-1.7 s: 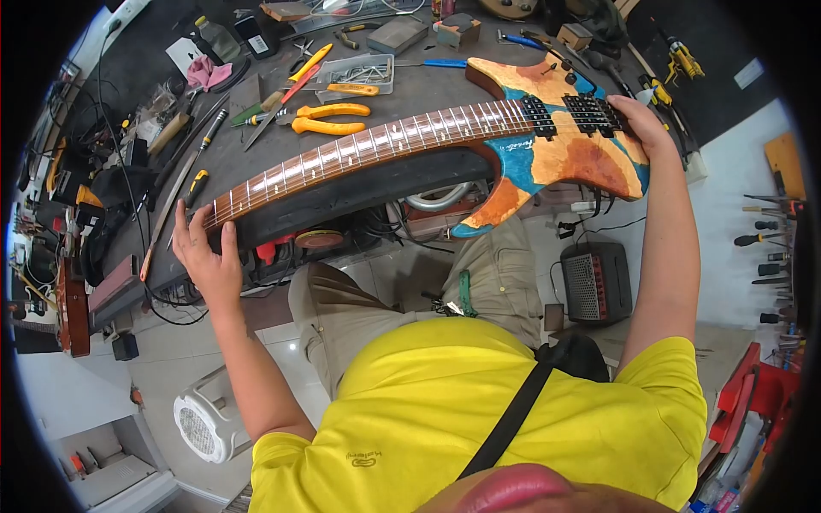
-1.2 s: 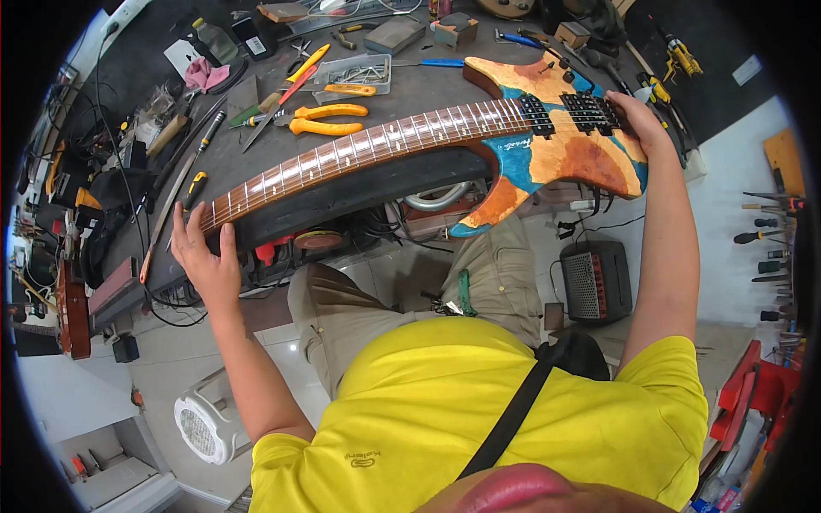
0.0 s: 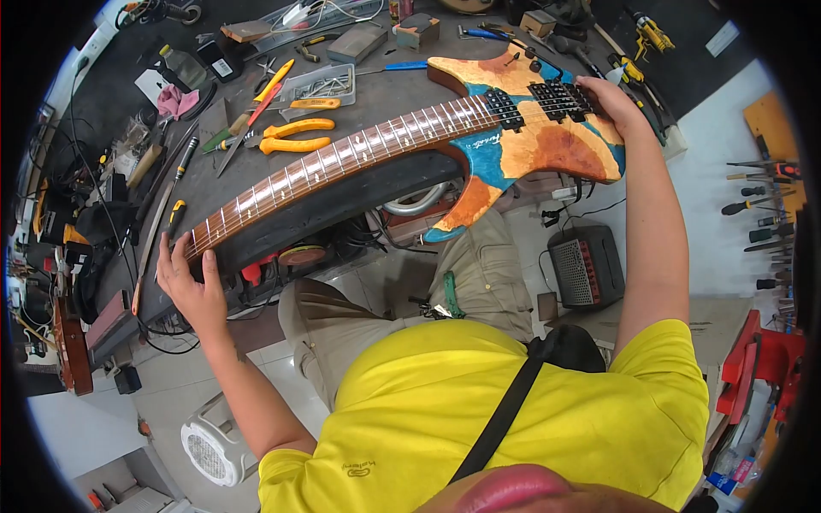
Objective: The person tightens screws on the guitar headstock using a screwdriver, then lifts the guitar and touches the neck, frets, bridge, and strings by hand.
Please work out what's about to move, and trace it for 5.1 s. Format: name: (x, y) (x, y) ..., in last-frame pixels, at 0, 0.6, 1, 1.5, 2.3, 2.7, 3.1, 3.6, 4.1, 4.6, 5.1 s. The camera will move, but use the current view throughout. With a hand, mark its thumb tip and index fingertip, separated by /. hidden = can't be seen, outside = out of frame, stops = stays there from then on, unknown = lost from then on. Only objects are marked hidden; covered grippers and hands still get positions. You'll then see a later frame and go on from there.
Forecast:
blue and wood headless electric guitar: (472, 119) (473, 119) (473, 119) (472, 119) (464, 119) (459, 120) (458, 120) (474, 113) (463, 124) (308, 495) (311, 385)
right hand: (578, 76)/(569, 82) (580, 78)/(574, 83) (581, 75)/(574, 82) (576, 76)/(568, 82) (523, 99)/(522, 85) (524, 104)/(525, 95) (532, 103)/(548, 112) (617, 110)/(629, 121) (631, 129)/(613, 136) (603, 326)/(566, 311) (471, 314)/(498, 306)

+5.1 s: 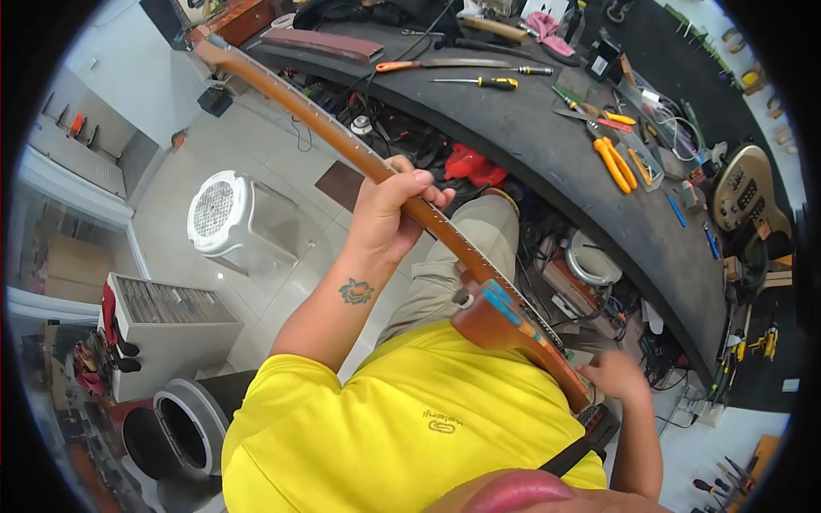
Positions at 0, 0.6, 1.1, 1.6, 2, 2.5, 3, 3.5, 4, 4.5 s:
blue and wood headless electric guitar: (488, 282) (512, 250) (520, 247) (518, 256) (519, 255) (520, 253) (516, 248) (516, 242) (508, 238) (505, 238)
left hand: (421, 172)/(407, 179) (382, 150)/(437, 136) (429, 141)/(450, 133) (471, 172)/(468, 163) (420, 137)/(450, 146) (398, 133)/(450, 137) (396, 129)/(448, 135) (362, 114)/(416, 92) (368, 108)/(419, 101) (365, 115)/(416, 103)
right hand: (580, 362)/(589, 375) (544, 283)/(545, 283) (545, 282)/(543, 281) (539, 282)/(540, 281) (540, 282)/(540, 282) (544, 280)/(541, 282) (544, 284)/(542, 281) (553, 281)/(542, 280) (547, 282)/(540, 278) (553, 288)/(543, 278)

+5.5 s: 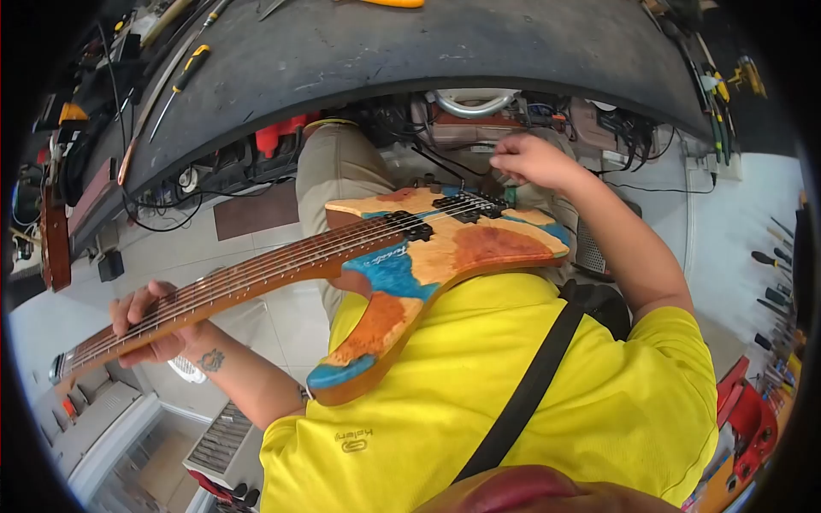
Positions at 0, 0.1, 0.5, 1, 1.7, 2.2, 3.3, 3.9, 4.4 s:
left hand: (124, 361)/(121, 326) (128, 370)/(123, 337) (137, 370)/(131, 340) (143, 377)/(136, 352) (144, 384)/(131, 349) (150, 387)/(141, 358) (192, 334)/(203, 277) (235, 311)/(249, 248) (235, 318)/(254, 250)
right hand: (489, 159)/(496, 164) (510, 177)/(513, 186) (513, 192)/(511, 201) (508, 195)/(518, 206) (511, 192)/(507, 201) (511, 190)/(500, 198) (510, 193)/(498, 204) stops

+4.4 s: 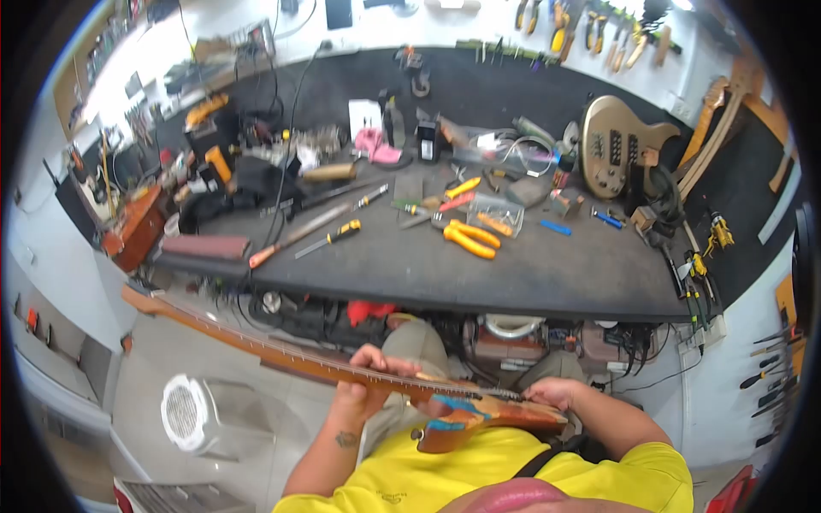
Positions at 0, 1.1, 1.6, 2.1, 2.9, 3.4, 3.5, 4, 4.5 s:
blue and wood headless electric guitar: (436, 395) (442, 396) (438, 399) (436, 399) (434, 399) (442, 399) (430, 396) (374, 405) (335, 383)
left hand: (358, 390)/(380, 364) (358, 387)/(374, 366) (355, 388)/(375, 365) (350, 400)/(373, 369) (349, 403)/(372, 370) (367, 395)/(371, 356) (346, 382)/(347, 350) (220, 403)/(219, 372) (151, 392)/(151, 348)
right hand: (524, 394)/(516, 403) (527, 393)/(516, 402) (524, 389)/(515, 399) (524, 389)/(515, 399) (522, 388)/(512, 398) (523, 387)/(518, 396) (523, 386)/(518, 394) (507, 385)/(497, 390) (497, 354)/(489, 353)

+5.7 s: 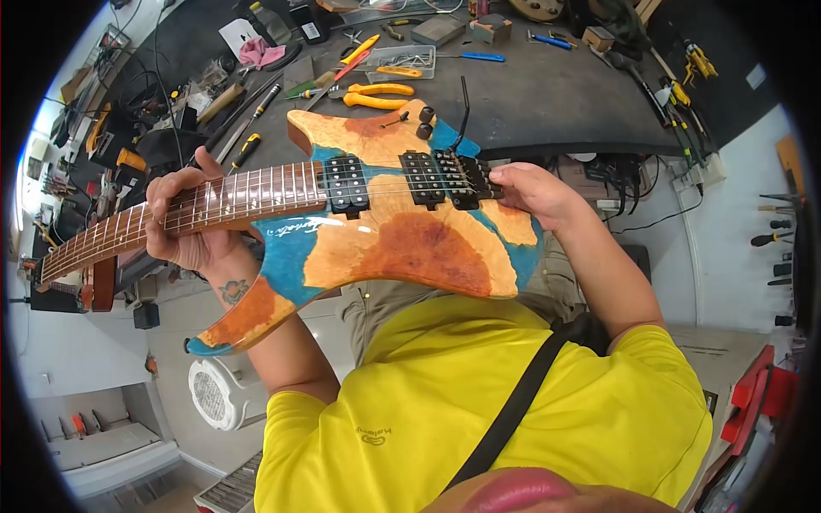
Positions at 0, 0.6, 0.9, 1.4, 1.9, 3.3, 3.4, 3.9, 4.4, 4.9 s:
blue and wood headless electric guitar: (314, 190) (316, 190) (315, 190) (314, 192) (306, 199) (299, 204) (300, 204) (305, 199) (303, 202) (314, 204)
left hand: (151, 229)/(153, 211) (149, 226)/(155, 214) (152, 226)/(153, 211) (150, 230)/(154, 217) (155, 231)/(154, 215) (156, 243)/(160, 228) (157, 246)/(162, 229) (156, 243)/(162, 229) (160, 249)/(167, 234) (161, 253)/(170, 236)

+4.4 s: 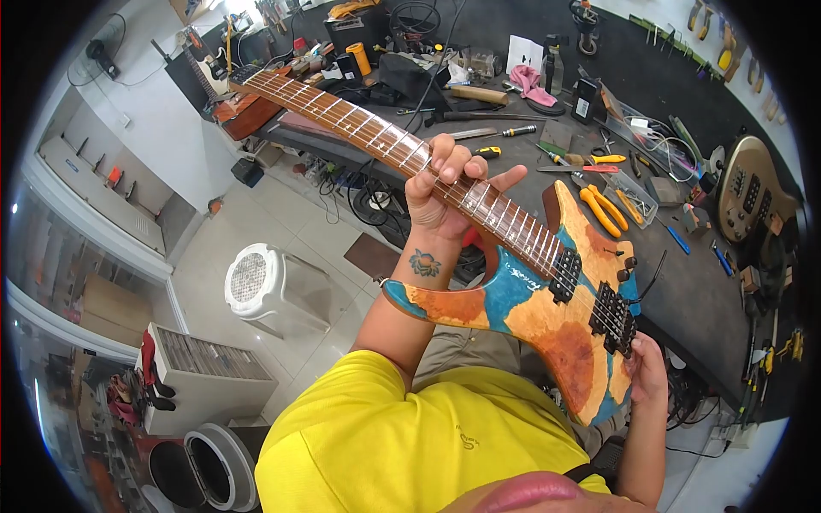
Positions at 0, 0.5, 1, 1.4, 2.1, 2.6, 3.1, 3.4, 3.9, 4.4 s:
left hand: (425, 172)/(433, 166) (417, 174)/(426, 168) stops
right hand: (635, 339)/(617, 328) (634, 343)/(623, 332) (632, 339)/(624, 334) (633, 339)/(624, 340) stops

